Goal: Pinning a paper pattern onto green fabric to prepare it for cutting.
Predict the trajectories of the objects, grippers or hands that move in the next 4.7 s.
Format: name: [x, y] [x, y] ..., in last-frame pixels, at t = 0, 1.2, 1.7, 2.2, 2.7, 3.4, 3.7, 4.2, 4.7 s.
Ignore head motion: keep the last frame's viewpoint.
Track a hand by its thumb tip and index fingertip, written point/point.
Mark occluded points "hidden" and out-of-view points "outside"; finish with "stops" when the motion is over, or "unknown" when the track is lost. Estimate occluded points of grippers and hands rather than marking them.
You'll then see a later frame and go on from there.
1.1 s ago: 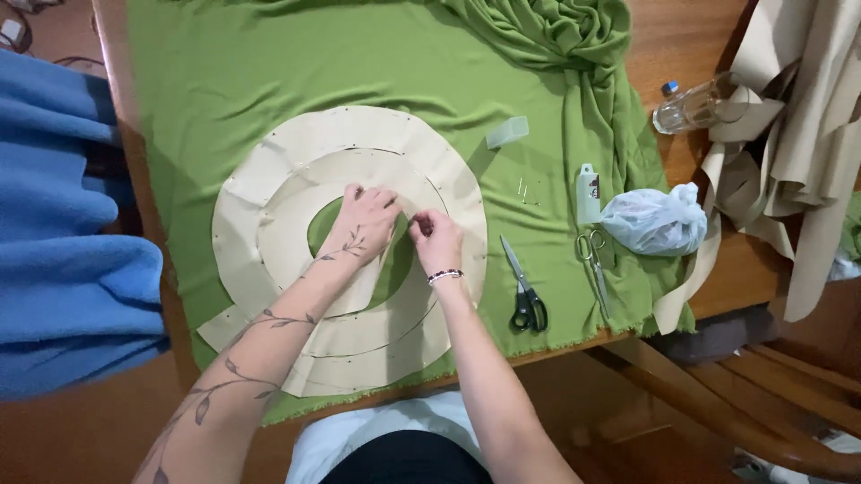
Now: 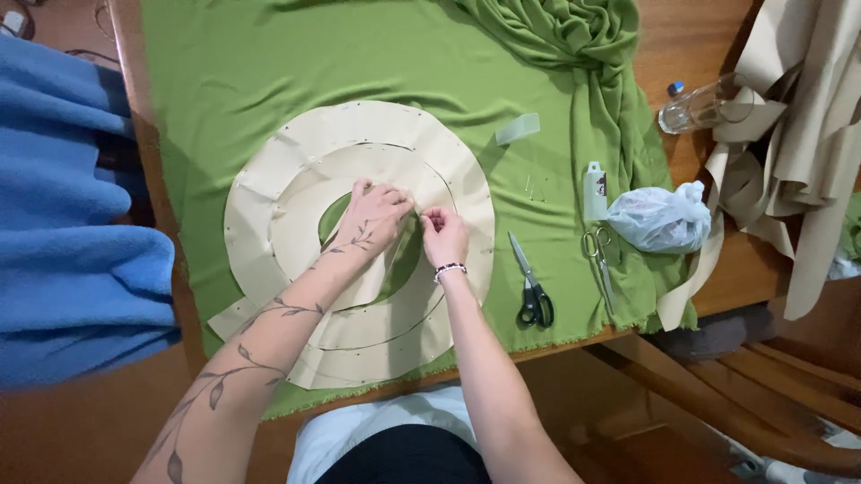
beige spiral paper pattern: [373, 273] [389, 222] [394, 221] [408, 243] [406, 242] stops
small sewing pin: [538, 200] [538, 200] [540, 195] [544, 199] [461, 170] [388, 175] [391, 182] [387, 181] [380, 181]
left hand: [398, 214]/[407, 209] [373, 209]/[371, 187] [388, 196]/[378, 185] [400, 216]/[386, 195] [397, 215]/[380, 193] [389, 199]/[378, 183] [386, 205]/[376, 183] [381, 209]/[374, 181] [375, 208]/[374, 182]
right hand: [423, 218]/[421, 215] [543, 205]/[549, 193] [545, 206]/[546, 203] [553, 212]/[556, 202] [469, 185]/[466, 176] [403, 185]/[402, 183] [406, 189]/[403, 185] [406, 187]/[402, 183] [397, 186]/[397, 187]

